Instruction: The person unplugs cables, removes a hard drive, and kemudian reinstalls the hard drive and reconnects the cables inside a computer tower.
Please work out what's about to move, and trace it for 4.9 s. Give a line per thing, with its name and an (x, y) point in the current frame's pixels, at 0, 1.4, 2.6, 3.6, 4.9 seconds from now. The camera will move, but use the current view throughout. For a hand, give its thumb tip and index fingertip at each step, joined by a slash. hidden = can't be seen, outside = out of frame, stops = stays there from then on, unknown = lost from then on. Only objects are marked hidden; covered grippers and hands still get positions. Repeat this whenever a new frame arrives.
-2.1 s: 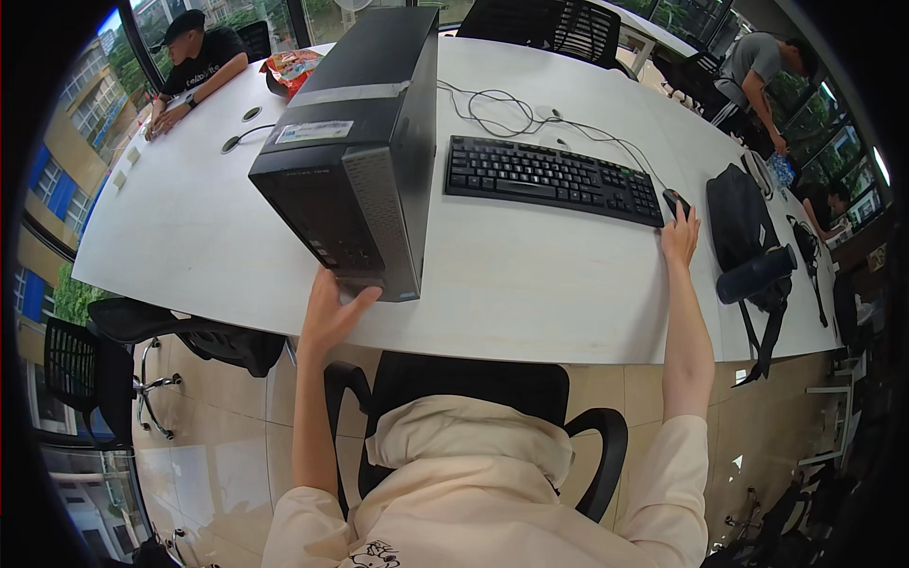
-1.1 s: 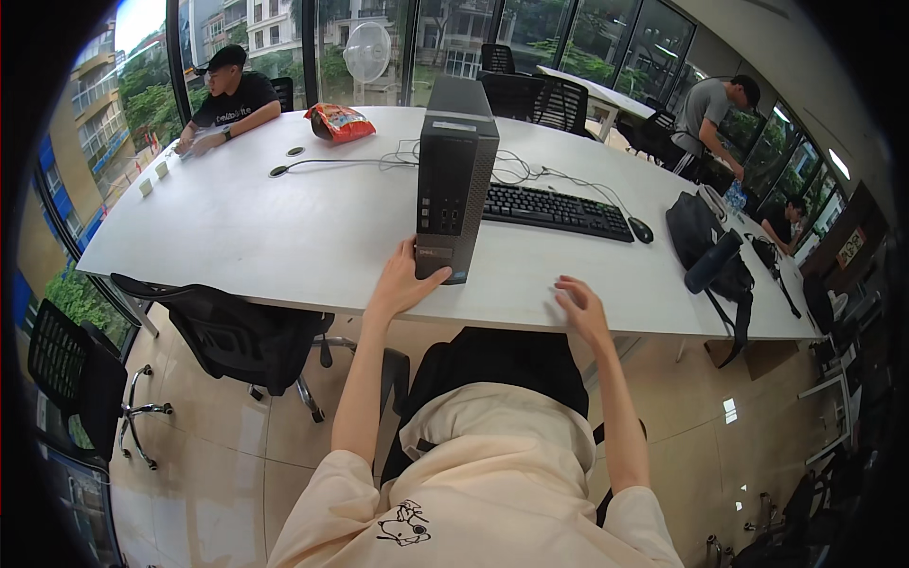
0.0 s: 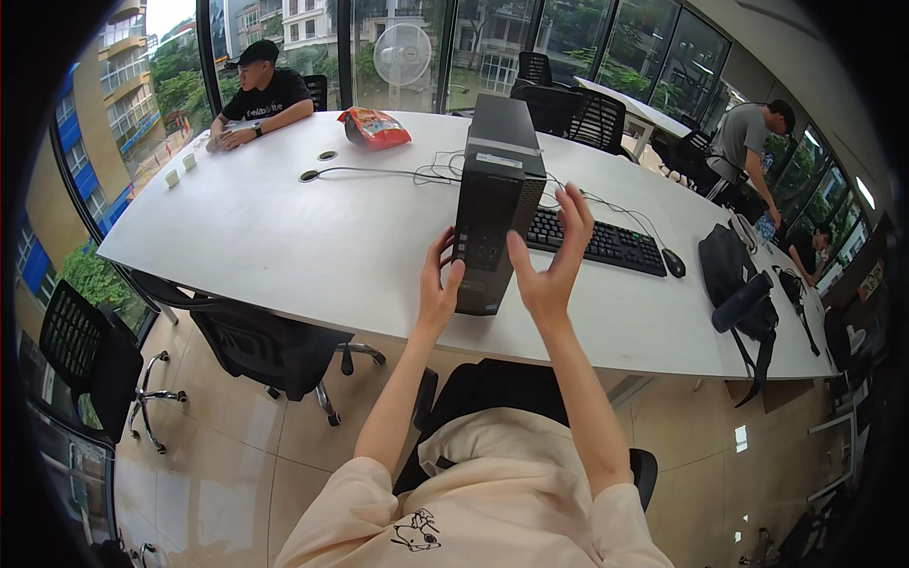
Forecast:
black computer tower: (500, 196) (496, 204) (489, 201) (523, 206) (525, 218)
computer side panel: hidden hidden hidden (482, 209) (496, 225)
left hand: (461, 260)/(450, 231) (461, 259)/(448, 232) (440, 257)/(441, 240) (421, 262)/(423, 257) (448, 209)/(447, 214)
right hand: (511, 237)/(558, 194) (476, 183)/(503, 165) (489, 199)/(502, 167) (500, 234)/(581, 197) (551, 241)/(627, 215)

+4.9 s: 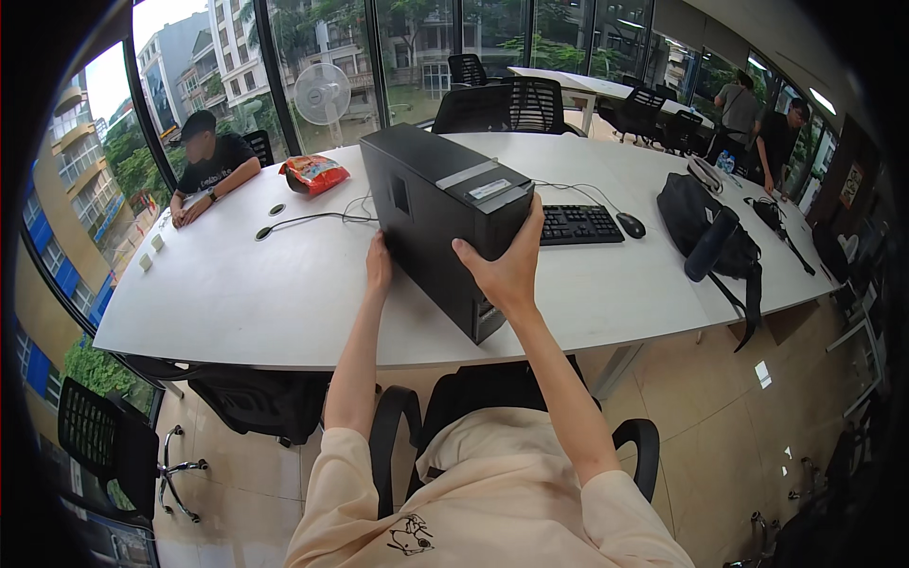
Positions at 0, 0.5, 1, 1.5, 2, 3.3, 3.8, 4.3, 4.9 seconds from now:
black computer tower: (447, 224) (440, 242) (440, 239) (444, 238) (440, 239) (444, 238) (457, 224) (452, 217) (443, 220)
computer side panel: (422, 239) (432, 258) (434, 254) (438, 253) (434, 256) (438, 254) (451, 241) (434, 237) (434, 237)
left hand: (381, 234)/(385, 239) (333, 255)/(355, 273) (355, 263)/(366, 262) (358, 258)/(361, 265) (352, 253)/(356, 264) (340, 253)/(359, 257) (354, 262)/(377, 256) (357, 231)/(371, 256) (354, 231)/(379, 245)
right hand: (461, 242)/(534, 193) (510, 247)/(540, 181) (512, 245)/(539, 181) (518, 242)/(540, 184) (512, 243)/(536, 183) (517, 244)/(539, 182) (548, 208)/(551, 177) (425, 139)/(433, 116) (398, 154)/(412, 146)

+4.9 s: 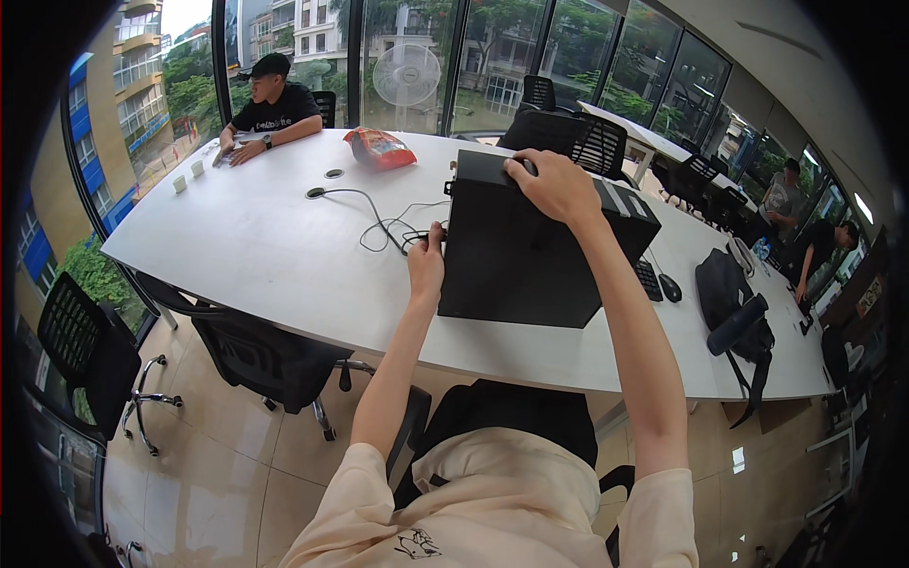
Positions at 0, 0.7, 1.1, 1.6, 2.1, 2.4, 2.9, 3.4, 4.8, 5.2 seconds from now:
computer side panel: (523, 256) (523, 256) (523, 256) (523, 256) (523, 256) (523, 256) (523, 256) (523, 256) (523, 256) (532, 275)
black USB cable: (405, 237) (404, 237) (405, 238) (401, 236) (397, 234) (403, 229) (378, 234) (392, 279) stops
left hand: (432, 222)/(450, 243) (431, 221)/(447, 246) (429, 221)/(442, 251) (419, 219)/(429, 250) (435, 224)/(442, 230) (436, 221)/(441, 231) (395, 225)/(398, 242) (431, 250)/(412, 248) (475, 253)/(413, 204) (457, 262)/(435, 237)
right hand: (513, 164)/(521, 161) (513, 163)/(522, 160) (510, 164)/(523, 159) (509, 164)/(520, 158) (511, 164)/(520, 159) (510, 164)/(522, 159) (515, 164)/(523, 161) (547, 155)/(541, 154) (639, 289)/(668, 257) (601, 316)/(631, 285)

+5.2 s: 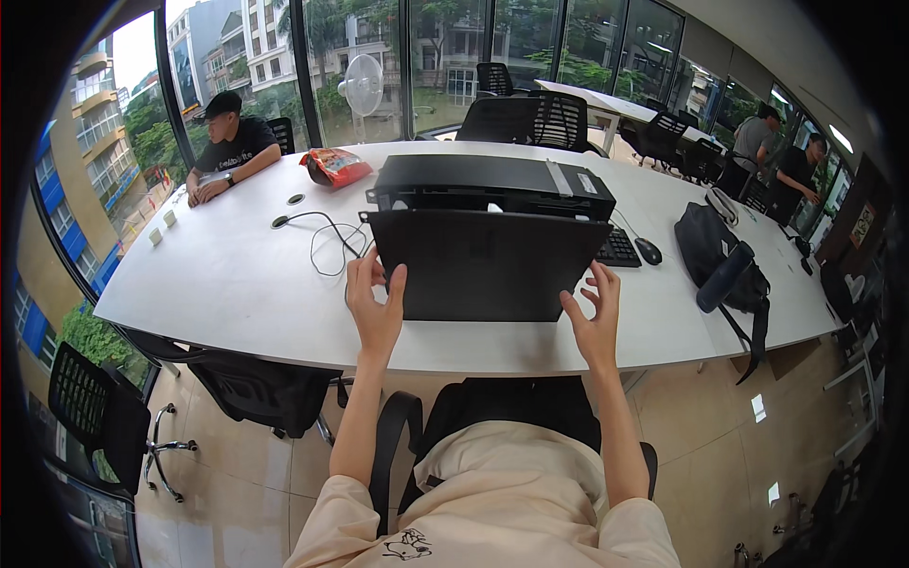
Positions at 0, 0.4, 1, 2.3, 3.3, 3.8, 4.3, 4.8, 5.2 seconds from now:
black computer tower: (493, 206) (493, 206) (493, 206) (493, 206) (493, 206) (513, 243) (497, 241) stops
computer side panel: (484, 266) (481, 370) (526, 424) (641, 321) stops
left hand: (403, 268)/(379, 247) (392, 370)/(389, 350) (425, 430)/(418, 404) (598, 374)/(596, 348) (515, 275)/(506, 260) (503, 233)/(480, 239) (488, 235)/(470, 243) stops
right hand: (564, 295)/(591, 258) (567, 375)/(568, 358) (621, 424)/(618, 410) (714, 344)/(699, 334) (632, 261)/(640, 222) (600, 194)/(579, 186) (602, 195)/(580, 187) (573, 269)/(600, 244) (559, 284)/(585, 244)

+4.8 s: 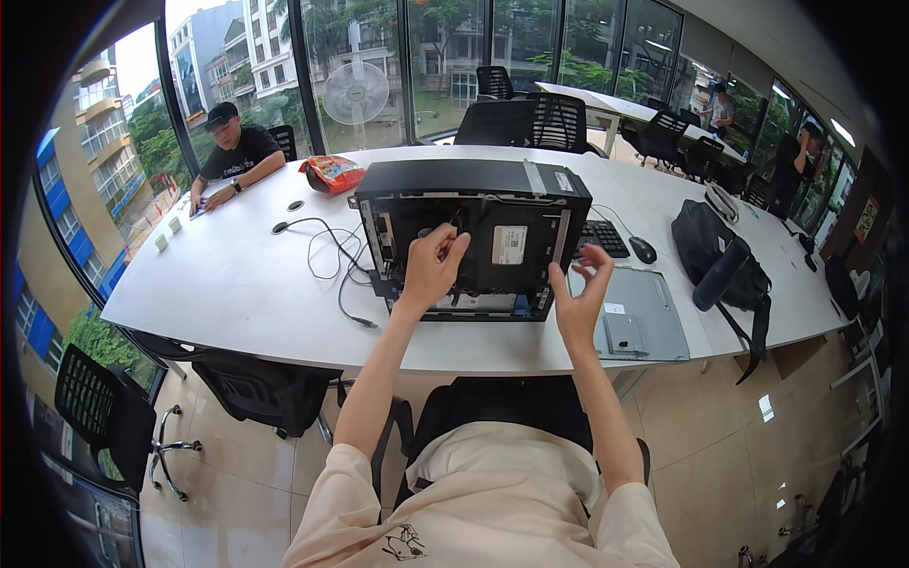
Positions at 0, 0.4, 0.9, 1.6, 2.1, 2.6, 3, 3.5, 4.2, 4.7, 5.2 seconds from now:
black optical drive with white label: (511, 244) (511, 245) (511, 244) (510, 244) (511, 244) (529, 286) (559, 324) (546, 336) (563, 343) (547, 343) (636, 325)
internal drive cables with connectors: hidden hidden hidden hidden hidden hidden (483, 299) (479, 322) (495, 320) stops
left hand: (465, 237)/(452, 253) (466, 240)/(448, 251) (464, 237)/(449, 248) (467, 238)/(466, 228) (466, 236)/(462, 228) (476, 266)/(474, 262) (512, 342)/(498, 356) (503, 335)/(505, 344) (512, 336)/(504, 359) (513, 339)/(501, 356) (509, 337)/(491, 357)
right hand: (552, 268)/(579, 241) (539, 283)/(563, 242) (533, 279)/(567, 237) (534, 284)/(565, 244) (529, 285)/(564, 244) (529, 308)/(543, 290) (556, 343)/(568, 329) (550, 353)/(556, 339) (569, 359)/(572, 348) (551, 359)/(555, 348) (637, 342)/(641, 336)

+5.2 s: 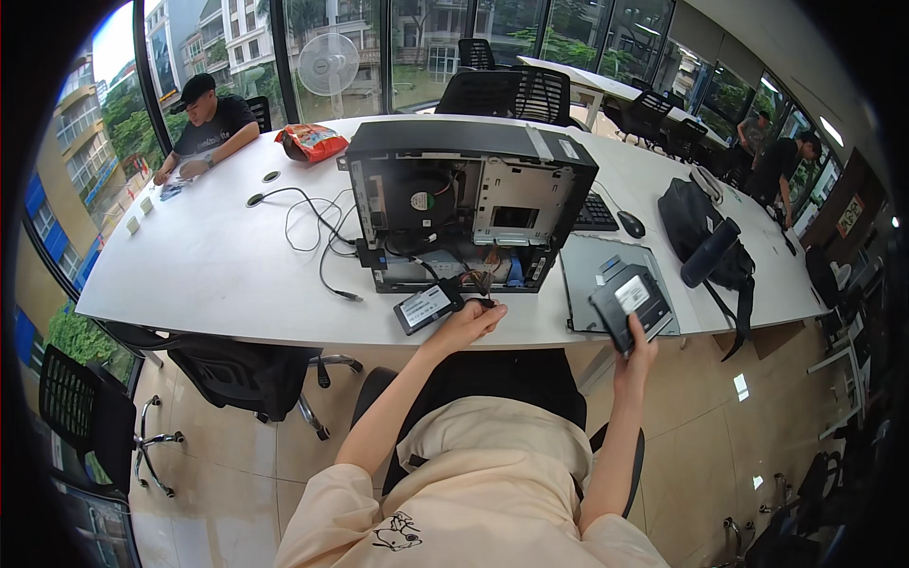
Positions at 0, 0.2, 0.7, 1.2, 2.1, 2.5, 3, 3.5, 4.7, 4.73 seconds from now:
black optical drive with white label: (632, 301) (656, 284) (641, 265) (633, 267) stops
small Lexar SSD: (425, 307) (425, 307) (425, 307) (425, 307) (450, 312) (456, 313) (453, 317) (475, 316) stops
left hand: (504, 309)/(485, 331) (502, 307)/(483, 331) (511, 324)/(495, 344) (493, 336)/(480, 330) (466, 331)/(446, 279) (465, 336)/(442, 284) (466, 336)/(441, 288) (478, 339)/(465, 287) (485, 347)/(461, 286) (483, 348)/(459, 288)
right hand: (633, 318)/(636, 312) (661, 289)/(659, 286) (645, 276)/(642, 277) (607, 293)/(615, 278) (472, 298)/(474, 309) (479, 296)/(474, 309) (473, 297)/(470, 310) (481, 287)/(475, 295) (497, 317)/(483, 331) (501, 319)/(487, 330)

